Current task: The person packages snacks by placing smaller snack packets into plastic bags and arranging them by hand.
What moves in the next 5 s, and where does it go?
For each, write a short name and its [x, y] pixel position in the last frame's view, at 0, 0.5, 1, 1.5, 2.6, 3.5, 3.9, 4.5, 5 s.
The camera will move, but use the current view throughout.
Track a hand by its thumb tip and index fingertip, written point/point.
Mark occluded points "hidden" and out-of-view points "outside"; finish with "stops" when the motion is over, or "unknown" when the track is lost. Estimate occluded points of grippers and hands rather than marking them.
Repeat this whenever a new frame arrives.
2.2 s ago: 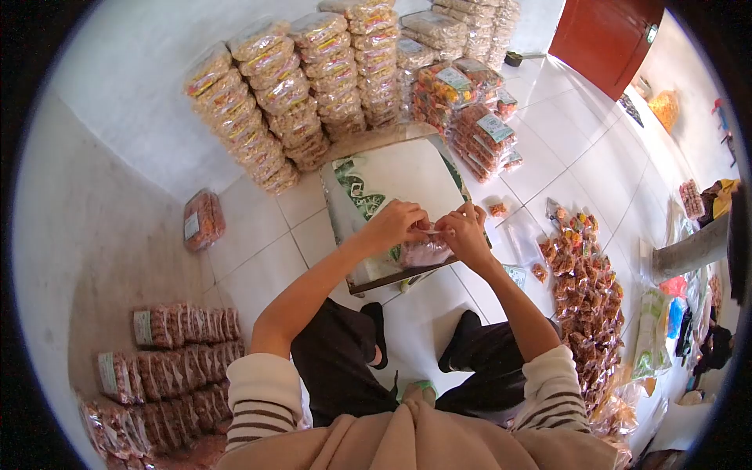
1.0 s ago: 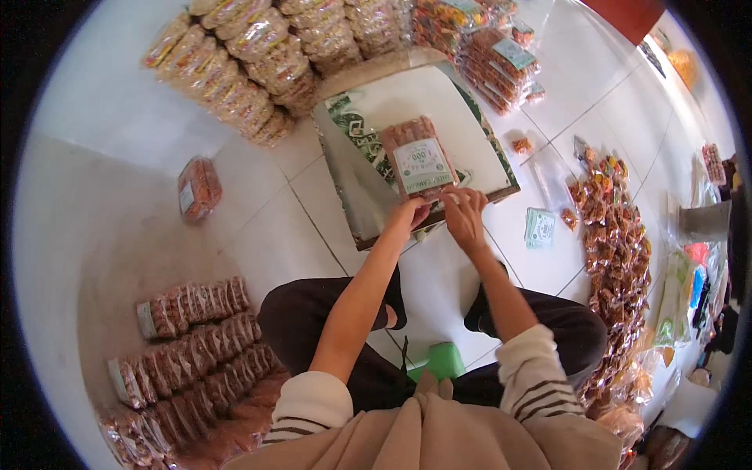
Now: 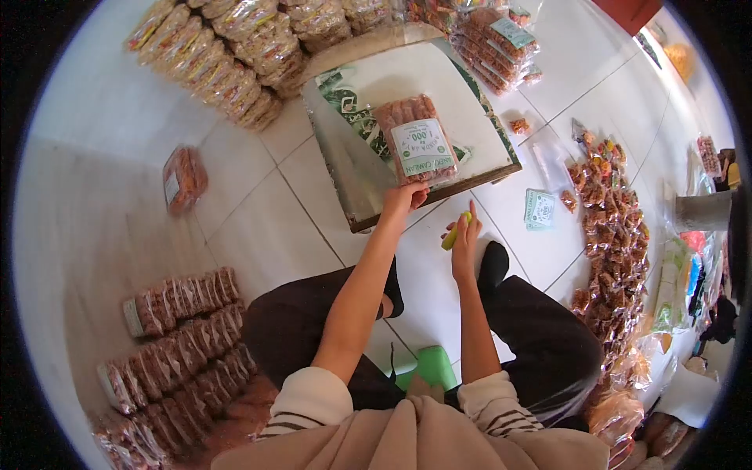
labeled bag of brown snacks: [416, 141] [422, 151] [419, 150] [415, 146] [415, 148] [486, 160] [622, 152] [593, 65] [545, 56]
lime green stapler: [455, 231] [442, 212] [442, 209] [436, 210] [465, 226] stops
left hand: [424, 183]/[423, 185] [430, 197]/[426, 197] [431, 195]/[426, 192] [430, 180]/[428, 182] [463, 222]/[457, 214] [489, 144]/[489, 156] [629, 134]/[609, 128] [601, 77]/[579, 41] [552, 57]/[548, 44]
right hand: [460, 217]/[471, 203] [446, 192]/[436, 198] [439, 188]/[434, 194] [434, 186]/[431, 191] [497, 219]/[496, 211] [515, 143]/[494, 149] [668, 194]/[641, 173] [616, 83]/[609, 83] [560, 59]/[558, 61]

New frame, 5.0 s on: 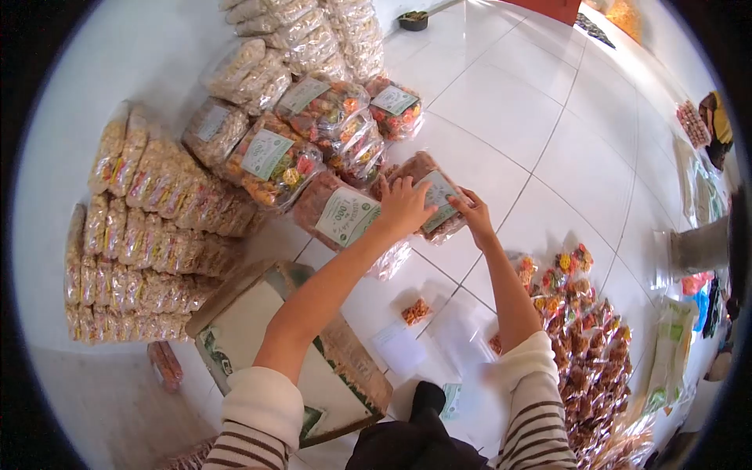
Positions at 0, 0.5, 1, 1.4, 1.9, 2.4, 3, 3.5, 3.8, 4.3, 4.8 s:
labeled bag of brown snacks: [430, 196] [402, 194] [420, 216] stops
clear plastic bag: hidden hidden hidden hidden [461, 355] [463, 356] [482, 404] [415, 466] [391, 437] [305, 439] [256, 433]
left hand: [433, 210]/[427, 180] [428, 227]/[417, 195] [468, 296]/[466, 286] [428, 359]/[430, 346] [443, 357]/[445, 339] [458, 347]/[462, 343] [463, 409]/[452, 405] outside [294, 460]/[300, 450] [238, 427]/[247, 420] [200, 419]/[191, 414]
right hand: [452, 197]/[456, 189] [437, 187]/[440, 188] [474, 289]/[477, 285] [538, 364]/[540, 358] [458, 364]/[468, 345] [476, 355]/[476, 350] [494, 396]/[546, 381] [463, 456]/[503, 442] [494, 405]/[512, 394] [429, 387]/[440, 376] [311, 446]/[300, 426]

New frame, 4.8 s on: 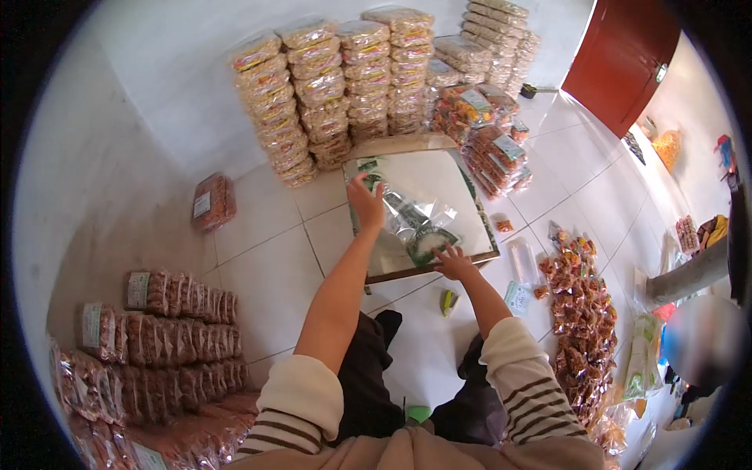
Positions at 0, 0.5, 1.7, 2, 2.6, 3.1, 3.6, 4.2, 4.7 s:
clear plastic bag: [418, 221] [424, 224] [453, 234] [444, 233] [439, 225] [436, 223] [436, 231] [421, 222] [421, 222]
left hand: [378, 182]/[365, 177] [426, 245]/[422, 224] [447, 212]/[444, 206] [455, 203]/[447, 200] [423, 201]/[426, 193] [416, 203]/[426, 199] [425, 246]/[421, 227] [586, 319]/[592, 309] [545, 352]/[554, 347]
right hand: [433, 271]/[431, 249] [440, 230]/[443, 216] [461, 211]/[469, 210] [473, 213]/[475, 212] [477, 198]/[468, 195] [470, 219]/[461, 203] [461, 254]/[465, 235] [610, 366]/[609, 361] [547, 373]/[568, 365]

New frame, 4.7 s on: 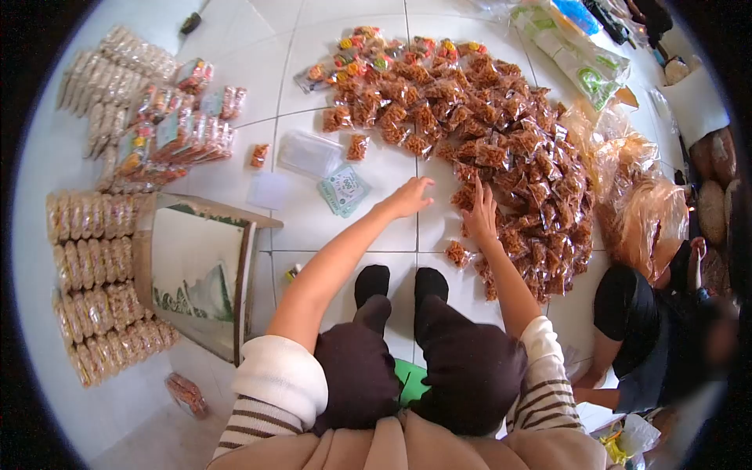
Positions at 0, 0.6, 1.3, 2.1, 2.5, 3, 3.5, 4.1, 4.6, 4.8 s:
clear plastic bag: [202, 286] [202, 286] [202, 286] [202, 286] [214, 280] [202, 278] [160, 280] [189, 262] [187, 271] [182, 275]
handful of small brown snack packets: [466, 197] [437, 165] [251, 163] [166, 306] [222, 254] [214, 274] [180, 273] [228, 267] [221, 298] [216, 296]
left hand: [430, 200]/[435, 180] [440, 161]/[435, 143] [210, 180]/[241, 141] [155, 319]/[164, 296] [220, 310]/[210, 307] [183, 299]/[186, 298] [156, 320]/[152, 319] [218, 299]/[215, 299] [201, 304]/[200, 301] [200, 308]/[198, 305]
right hand: [463, 210]/[476, 178] [442, 166]/[446, 155] [262, 148]/[268, 109] [174, 325]/[168, 289] [218, 268]/[226, 245] [211, 290]/[214, 261] [181, 293]/[179, 262] [228, 282]/[228, 257] [226, 308]/[210, 292] [218, 308]/[208, 291]

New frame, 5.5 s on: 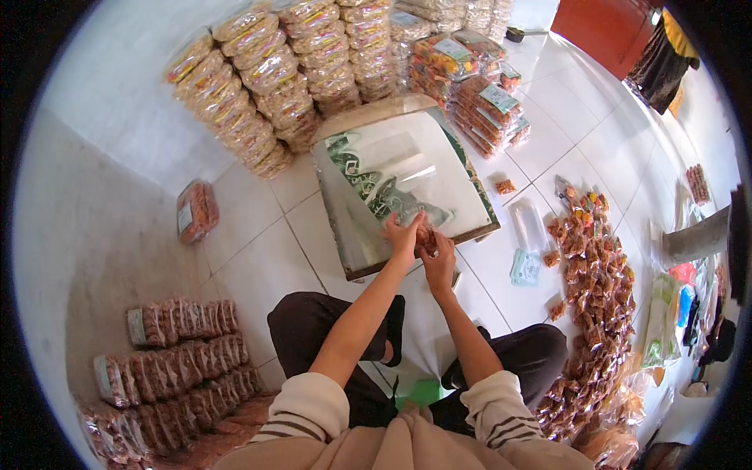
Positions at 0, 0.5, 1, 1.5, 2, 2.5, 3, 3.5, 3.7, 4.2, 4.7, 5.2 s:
clear plastic bag: [407, 179] [405, 199] [408, 196] [404, 198] [402, 193] [409, 200] [411, 201] [406, 192] stops
handful of small brown snack packets: [425, 237] [423, 217] [414, 215] [409, 203] [408, 202] [407, 178] [411, 169] stops
handful of small brown snack packets: hidden hidden hidden hidden hidden hidden hidden [561, 314] [561, 314] [559, 311] [562, 281] [592, 274]
left hand: [419, 211]/[394, 210] [422, 238]/[411, 222] [424, 228]/[400, 201] [402, 220]/[388, 217] [412, 218]/[397, 193] [405, 220]/[399, 189] [405, 207]/[405, 184] [525, 230]/[523, 195] [585, 285]/[590, 258] [555, 308]/[555, 298] [562, 287]/[556, 280] [583, 272]/[582, 258]
right hand: [422, 247]/[436, 226] [420, 225]/[431, 206] [412, 219]/[420, 200] [407, 208]/[418, 190] [417, 216]/[423, 197] [407, 211]/[410, 188] [403, 224]/[408, 201] [584, 309]/[586, 302] [644, 354]/[642, 347] [556, 321]/[560, 318] [572, 295]/[580, 284] [596, 279]/[603, 277]

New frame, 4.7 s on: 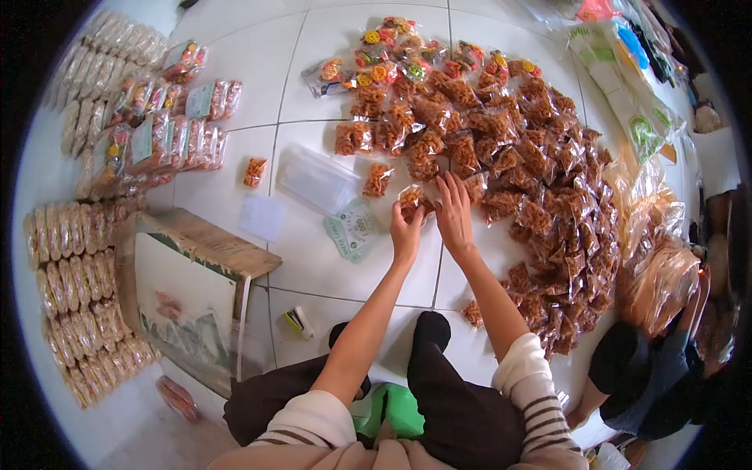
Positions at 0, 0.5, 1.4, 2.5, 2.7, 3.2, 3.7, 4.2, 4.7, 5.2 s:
clear plastic bag: [186, 323] [186, 323] [186, 323] [186, 323] [197, 323] [192, 337] [201, 317] [210, 306] [210, 302] [201, 309]
handful of small brown snack packets: [168, 307] [168, 307] [168, 307] [168, 307] [168, 307] [168, 307] [168, 307] [168, 307] [162, 309] [157, 320]
handful of small brown snack packets: [412, 200] [382, 238] [165, 427] [281, 373] [278, 374] [235, 399] [195, 359] [167, 339] [165, 329] [159, 334]
left hand: [420, 205]/[407, 201] [378, 229]/[359, 203] [169, 436]/[150, 404] [254, 391]/[229, 380] [249, 383]/[236, 373] [219, 401]/[214, 395] [163, 378]/[160, 365] [165, 342]/[162, 332] [171, 337]/[161, 331] [171, 333]/[160, 327]
right hand: [446, 202]/[442, 180] [396, 243]/[406, 227] [175, 445]/[160, 412] [278, 375]/[290, 357] [276, 374]/[287, 359] [231, 402]/[232, 383] [197, 366]/[193, 344] [175, 342]/[165, 326] [179, 327]/[173, 320] [189, 362]/[179, 353]

